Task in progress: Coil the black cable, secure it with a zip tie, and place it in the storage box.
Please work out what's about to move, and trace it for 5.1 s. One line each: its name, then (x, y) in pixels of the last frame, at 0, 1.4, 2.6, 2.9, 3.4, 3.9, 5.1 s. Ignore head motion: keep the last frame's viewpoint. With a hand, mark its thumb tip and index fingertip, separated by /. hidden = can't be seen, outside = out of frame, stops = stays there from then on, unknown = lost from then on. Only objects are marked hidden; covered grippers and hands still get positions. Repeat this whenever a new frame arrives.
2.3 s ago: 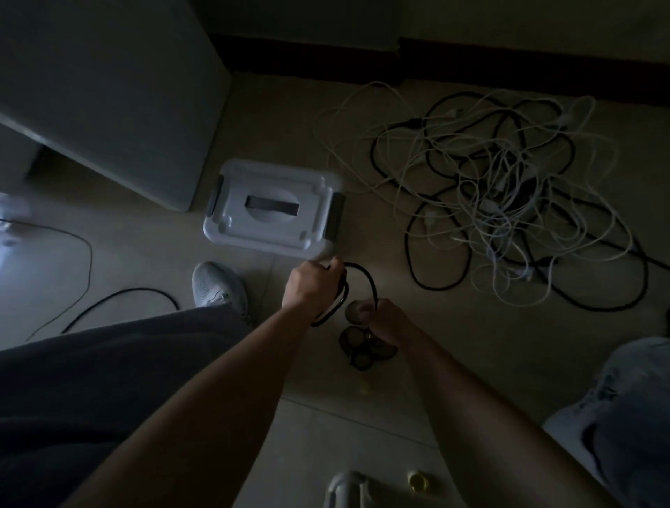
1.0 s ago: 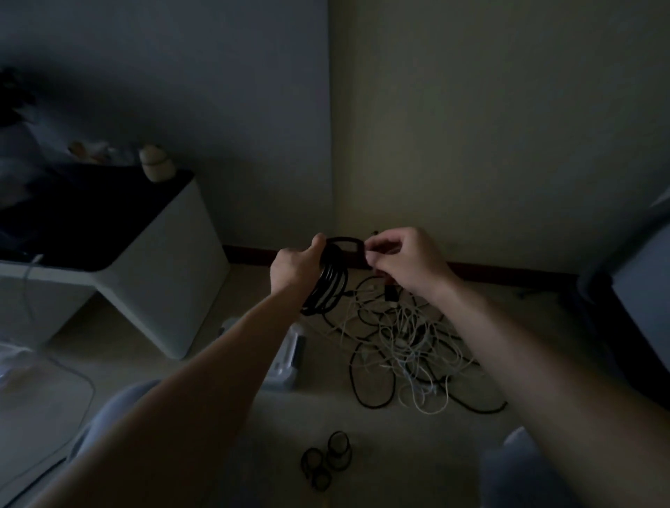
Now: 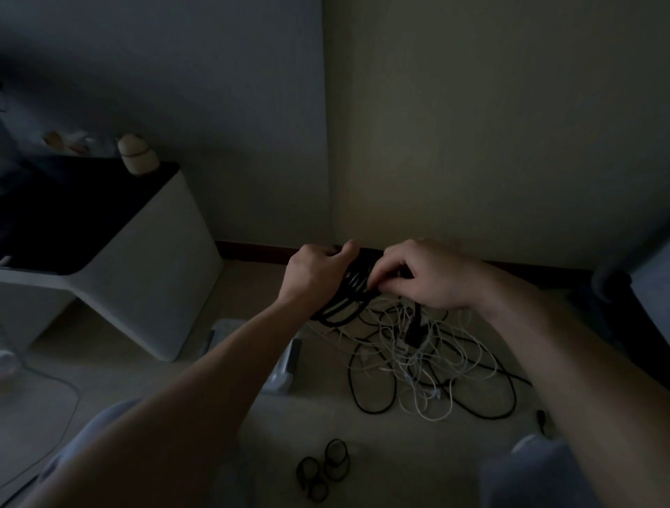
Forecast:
coiled black cable: (351, 288) (369, 301) (353, 334) (350, 341) (352, 351) (348, 359) (357, 361)
black cable tie: (373, 285) (394, 269) (362, 301) (356, 302) (353, 304) hidden (369, 292)
left hand: (355, 238)/(344, 277) (356, 247)/(358, 284) (349, 296)/(360, 308) (347, 300)/(356, 314) (348, 300)/(346, 311) (346, 285)/(345, 300) (364, 278)/(366, 308)
right hand: (375, 285)/(360, 290) (387, 282)/(415, 276) (366, 317)/(383, 309) (363, 326)/(380, 315) (357, 338)/(373, 322) (351, 335)/(365, 319) (369, 308)/(370, 306)

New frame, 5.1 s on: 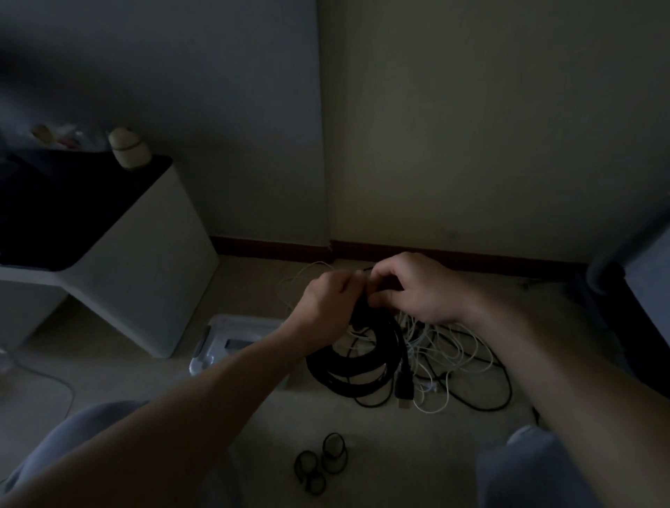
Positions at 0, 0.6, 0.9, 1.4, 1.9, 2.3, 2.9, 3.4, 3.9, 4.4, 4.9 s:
coiled black cable: (354, 354) (365, 348) (362, 337) (373, 335) (375, 335) (379, 336) (379, 327) (363, 316) (349, 327) (305, 339) (309, 354)
black cable tie: (365, 285) (366, 287) (365, 278) (376, 284) (376, 278) (382, 279) (376, 276) (361, 270) (350, 270) hidden hidden
left hand: (360, 271)/(363, 301) (365, 284)/(366, 300) (365, 274)/(366, 285) (377, 286)/(380, 280) (374, 281)/(369, 285) (395, 289)/(379, 289) (388, 287)/(365, 266) (373, 280)/(351, 257) (361, 276)/(344, 260) (290, 280)/(287, 284) (258, 364)/(264, 357)
right hand: (365, 301)/(366, 299) (368, 294)/(367, 292) (366, 282)/(366, 280) (380, 283)/(372, 286) (378, 280)/(375, 277) (385, 283)/(382, 276) (378, 281)/(381, 273) (366, 269)/(355, 268) (348, 313)/(355, 277) (304, 305)/(312, 297) (318, 334)/(328, 342)

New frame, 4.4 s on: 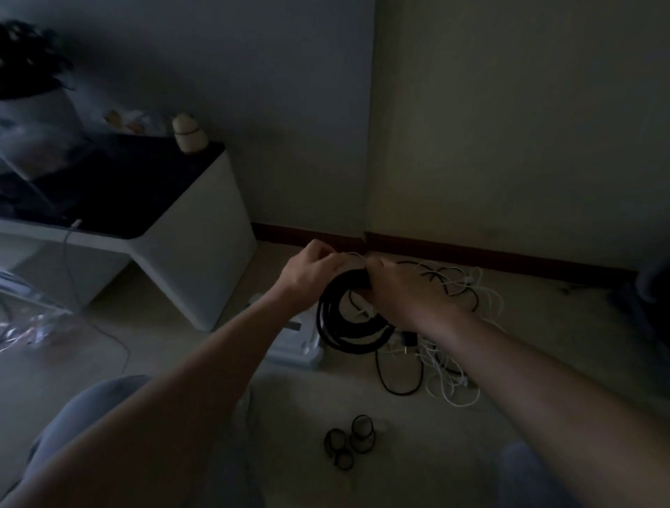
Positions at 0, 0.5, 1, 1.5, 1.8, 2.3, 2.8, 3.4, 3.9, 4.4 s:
coiled black cable: (354, 312) (343, 333) (329, 357) (331, 344) (328, 343) (341, 337) (294, 350) (296, 355) (345, 342) (348, 309)
white storage box lid: (291, 330) (291, 330) (291, 330) (283, 323) (284, 324) (288, 325) (287, 329) (287, 329) (288, 333) (270, 303)
left hand: (345, 255)/(340, 260) (298, 339)/(303, 334) (309, 352)/(310, 315) (317, 356)/(314, 315) (317, 354)/(315, 316) (324, 349)/(318, 316) (246, 336)/(245, 349) (241, 341)/(240, 344) (296, 339)/(289, 324) (256, 303)/(253, 304)
right hand: (355, 280)/(361, 275) (355, 317)/(364, 325) (331, 344)/(335, 344) (338, 328)/(338, 325) (336, 324)/(334, 330) (352, 318)/(350, 321) (301, 328)/(301, 328) (303, 334)/(300, 334) (347, 328)/(348, 331) (358, 300)/(360, 311)

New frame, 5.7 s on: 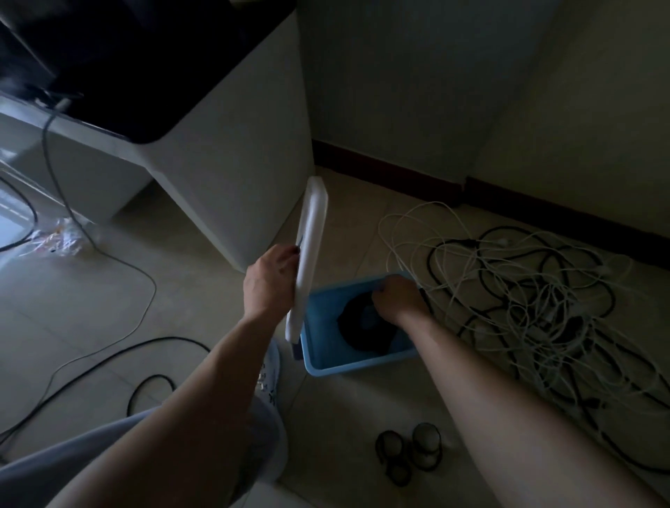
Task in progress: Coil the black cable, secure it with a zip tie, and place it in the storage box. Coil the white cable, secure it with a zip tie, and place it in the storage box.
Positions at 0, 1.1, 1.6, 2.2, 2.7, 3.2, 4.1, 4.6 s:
white storage box lid: (308, 257) (502, 267) (496, 313) (403, 361) (387, 366) stops
blue storage box: (358, 326) (362, 323) (354, 308) (365, 306) (383, 317) (417, 332) stops
white cable with plug: hidden hidden hidden hidden hidden (559, 352) (562, 349) outside
left hand: (295, 260)/(301, 249) (412, 370)/(410, 345) (387, 330)/(393, 317) (382, 346)/(393, 330) (395, 363)/(396, 352) (502, 338)/(497, 331) (551, 344)/(549, 323) (643, 315)/(633, 326)
right hand: (379, 292)/(383, 304) (547, 284)/(561, 269) (538, 305)/(535, 291) (430, 327)/(429, 320) (470, 334)/(463, 341) (557, 353)/(542, 347) (574, 344)/(566, 336) outside

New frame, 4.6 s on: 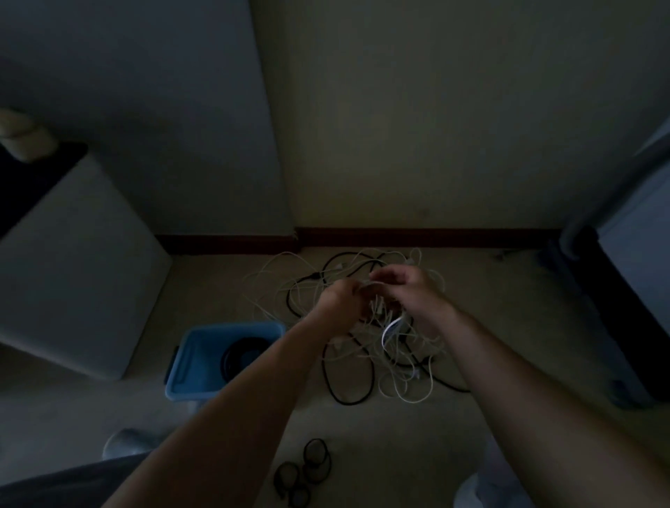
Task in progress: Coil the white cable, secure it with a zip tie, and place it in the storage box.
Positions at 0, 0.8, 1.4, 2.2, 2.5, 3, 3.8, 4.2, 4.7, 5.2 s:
white cable with plug: (383, 309) (314, 287) (311, 270) (253, 254) (267, 258) (291, 277) (290, 247) (276, 252) (269, 258) (309, 264)
left hand: (363, 292)/(366, 300) (315, 242)/(341, 270) (307, 226)/(319, 243) (238, 204)/(260, 191) (267, 221)/(290, 217) (313, 249)/(331, 259) (280, 204)/(299, 212) (257, 195)/(281, 186) (273, 208)/(296, 210) (316, 224)/(352, 277)
right hand: (369, 286)/(370, 281) (327, 234)/(346, 249) (315, 226)/(305, 229) (298, 278)/(272, 270) (288, 271)/(294, 282) (313, 260)/(309, 245) (343, 227)/(345, 244) (315, 271)/(304, 280) (307, 281)/(317, 304) (334, 215)/(385, 226)

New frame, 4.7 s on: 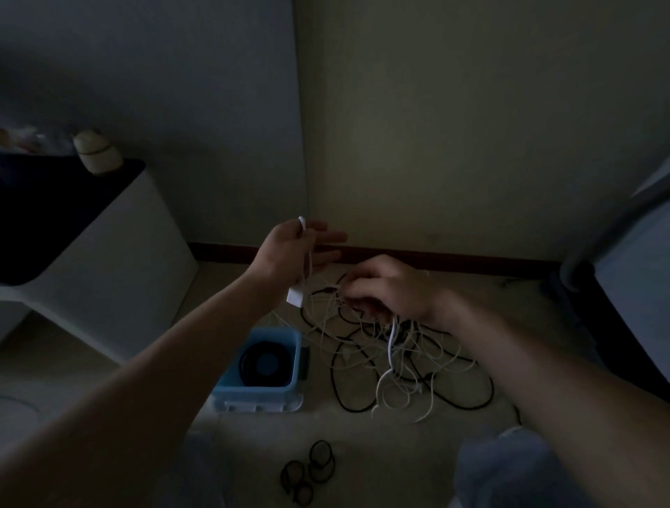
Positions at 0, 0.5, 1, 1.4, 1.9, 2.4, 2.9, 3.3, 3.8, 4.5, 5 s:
white cable with plug: (308, 267) (339, 275) (329, 265) (319, 263) (315, 265) (350, 275) (338, 272) (315, 261) (316, 262) (359, 281) (336, 267)
left hand: (312, 228)/(329, 231) (346, 243)/(372, 288) (321, 227)/(335, 239) (306, 210)/(327, 212) (319, 221)/(338, 237) (361, 248)/(377, 286) (339, 225)/(348, 238) (302, 216)/(321, 218) (313, 223)/(331, 225) (370, 261)/(389, 286) (329, 219)/(340, 225)
right hand: (337, 288)/(344, 306) (362, 237)/(401, 248) (370, 236)/(374, 247) (349, 284)/(334, 284) (347, 271)/(341, 279) (379, 229)/(386, 241) (374, 244)/(376, 247) (343, 294)/(319, 271) (340, 286)/(326, 286) (376, 247)/(382, 247) (367, 270)/(364, 278)

